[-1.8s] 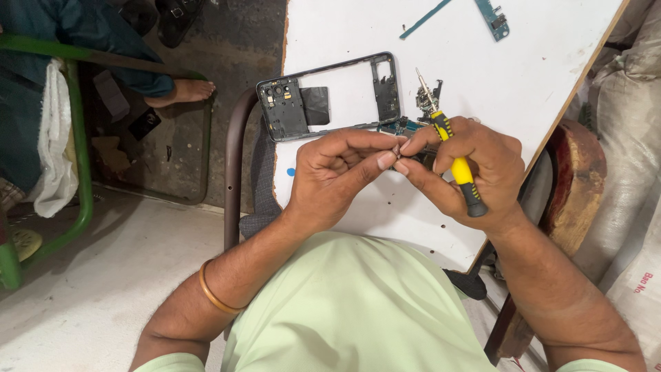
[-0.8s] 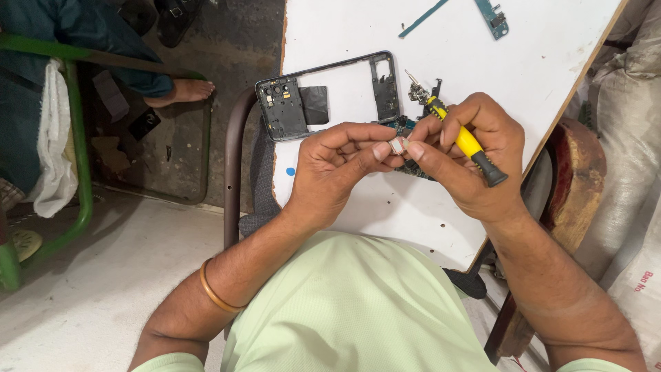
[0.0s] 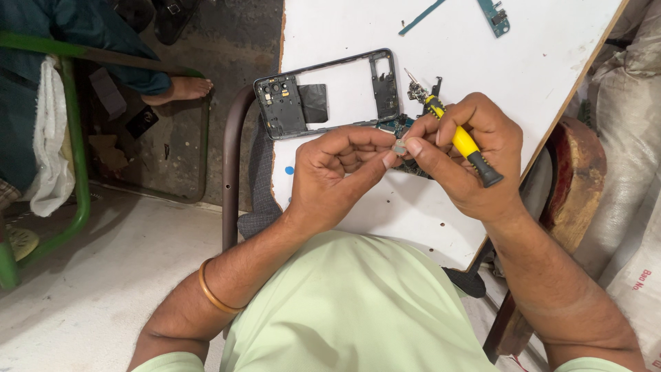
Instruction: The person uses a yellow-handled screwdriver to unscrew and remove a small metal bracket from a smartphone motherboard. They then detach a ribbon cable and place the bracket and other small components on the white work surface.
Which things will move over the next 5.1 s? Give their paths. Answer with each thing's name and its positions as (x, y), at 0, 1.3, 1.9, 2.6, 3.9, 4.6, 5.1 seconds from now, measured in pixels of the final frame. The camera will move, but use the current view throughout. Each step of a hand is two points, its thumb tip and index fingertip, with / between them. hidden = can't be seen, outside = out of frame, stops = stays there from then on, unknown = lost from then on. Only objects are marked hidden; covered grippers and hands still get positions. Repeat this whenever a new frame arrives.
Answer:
left hand: (387, 158)/(391, 140) (385, 157)/(387, 140) (395, 167)/(397, 134) (390, 161)/(394, 143) (388, 159)/(394, 144) (391, 170)/(395, 162) (387, 163)/(388, 151)
right hand: (417, 138)/(443, 144) (416, 148)/(443, 137) (419, 147)/(445, 137) (415, 150)/(441, 140) (418, 142)/(438, 136) (413, 150)/(438, 145) (411, 151)/(432, 146)

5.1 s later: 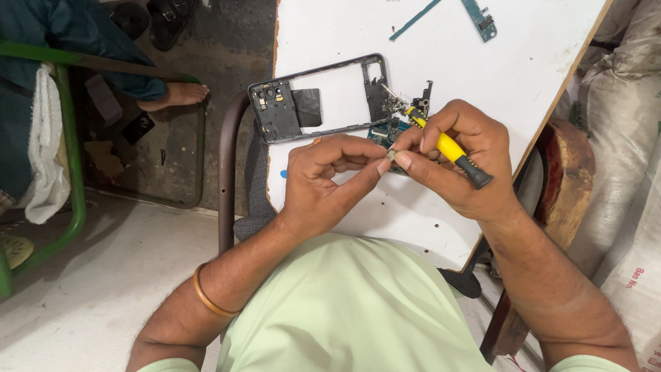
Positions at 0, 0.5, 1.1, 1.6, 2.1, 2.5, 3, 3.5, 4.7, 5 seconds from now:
left hand: (382, 165)/(383, 153) (382, 162)/(380, 151) (388, 169)/(385, 159) (386, 170)/(386, 160) (379, 159)/(383, 148) (381, 155)/(382, 145) (374, 153)/(378, 151) (379, 158)/(384, 150) (386, 162)/(387, 150) (379, 156)/(383, 142)
right hand: (406, 153)/(426, 148) (408, 154)/(427, 150) (405, 155)/(431, 156) (404, 158)/(429, 163) (411, 149)/(428, 149) (406, 153)/(428, 147) (406, 154)/(427, 147) (405, 153)/(430, 144) (411, 147)/(438, 143) (412, 143)/(438, 138)

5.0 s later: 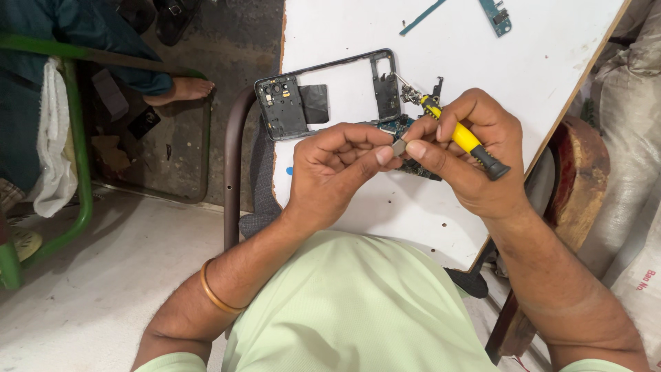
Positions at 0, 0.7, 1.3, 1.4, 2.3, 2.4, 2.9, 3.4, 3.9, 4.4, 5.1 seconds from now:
left hand: (384, 155)/(389, 140) (376, 143)/(382, 131) (387, 154)/(396, 131) (384, 154)/(389, 123) (377, 145)/(390, 124) (375, 144)/(390, 129) (383, 148)/(407, 148) (386, 148)/(406, 155) (385, 149)/(410, 150) (388, 154)/(401, 157) (385, 154)/(394, 148)
right hand: (418, 142)/(444, 137) (411, 153)/(439, 141) (402, 155)/(434, 142) (402, 157)/(435, 142) (399, 160)/(434, 143) (399, 159)/(434, 144) (400, 160)/(438, 146) (401, 160)/(438, 143) (410, 159)/(441, 142) (410, 159)/(440, 147) (419, 156)/(447, 143)

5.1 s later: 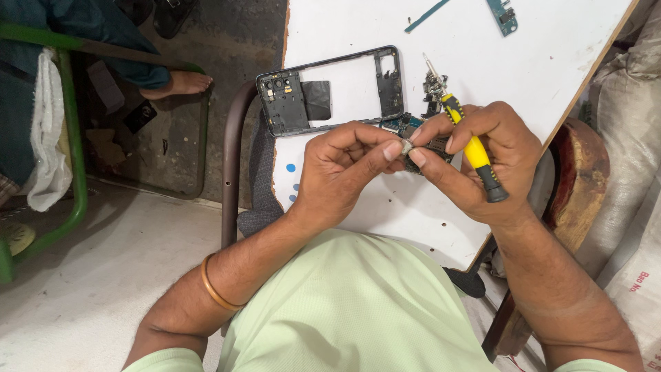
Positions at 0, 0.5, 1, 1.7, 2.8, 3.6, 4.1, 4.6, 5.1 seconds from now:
left hand: (389, 151)/(397, 145) (399, 159)/(400, 150) (404, 164)/(405, 155) (397, 156)/(402, 151) (395, 150)/(404, 146) (396, 148)/(389, 144) (403, 156)/(394, 150) (403, 156)/(399, 154) (397, 147)/(396, 151)
right hand: (423, 153)/(452, 141) (426, 148)/(456, 142) (433, 144)/(461, 135) (425, 143)/(453, 137) (425, 144)/(454, 135) (415, 149)/(438, 142) (416, 151)/(441, 146) (419, 151)/(443, 149) (424, 150)/(446, 145)

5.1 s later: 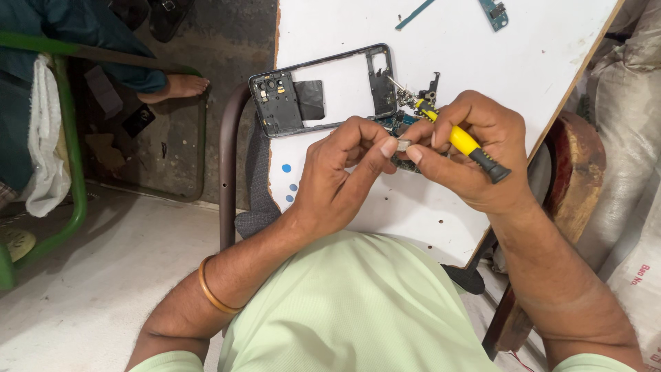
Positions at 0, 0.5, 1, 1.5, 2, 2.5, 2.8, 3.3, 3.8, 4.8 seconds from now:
yellow-handled screwdriver: (448, 128) (455, 126) (452, 125) (454, 123) (458, 124) (459, 123) (460, 127) (471, 118) (518, 75) (501, 73)
small silver metal bracket: (404, 146) (403, 146) (403, 146) (404, 146) (402, 145) (404, 142) (405, 143) (417, 134) (458, 94) (453, 81)
black smartphone frame: (323, 90) (323, 90) (323, 90) (323, 90) (323, 90) (323, 90) (323, 90) (323, 90) (323, 90) (344, 110)
left hand: (389, 145)/(389, 149) (383, 146)/(392, 151) (379, 144)/(394, 149) (382, 147)/(393, 150) (382, 145)/(394, 145) (384, 146)/(396, 146) (384, 148)/(401, 151) (386, 155)/(396, 146) (325, 141)/(287, 66) (344, 162)/(301, 100)
right hand: (417, 148)/(439, 142) (423, 145)/(446, 139) (423, 145)/(444, 134) (424, 144)/(445, 131) (423, 147)/(447, 135) (421, 141)/(447, 133) (419, 146)/(445, 141) (433, 134)/(457, 125) (473, 89)/(506, 90) (467, 83)/(482, 89)

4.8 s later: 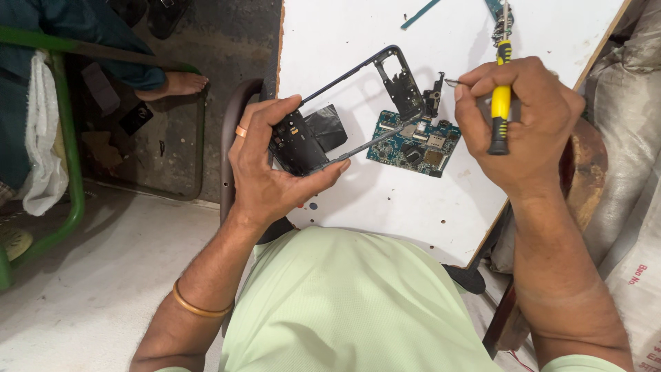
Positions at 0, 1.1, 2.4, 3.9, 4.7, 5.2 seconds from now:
yellow-handled screwdriver: (503, 75) (466, 124) (441, 123) (447, 126) (432, 143) (435, 143)
small silver metal bracket: (453, 83) (441, 88) stops
black smartphone frame: (345, 112) (343, 86) (330, 71) (341, 72) (329, 92) (333, 100)
left hand: (343, 163)/(300, 100) (283, 132)/(294, 101) (289, 79)/(301, 48) (300, 91)/(310, 56) (318, 91)/(327, 97) (336, 110)/(335, 108)
right hand: (468, 85)/(483, 91) (426, 138)/(458, 130) (406, 138)/(433, 128) (407, 144)/(435, 129) (396, 154)/(420, 151) (398, 159)/(425, 152)

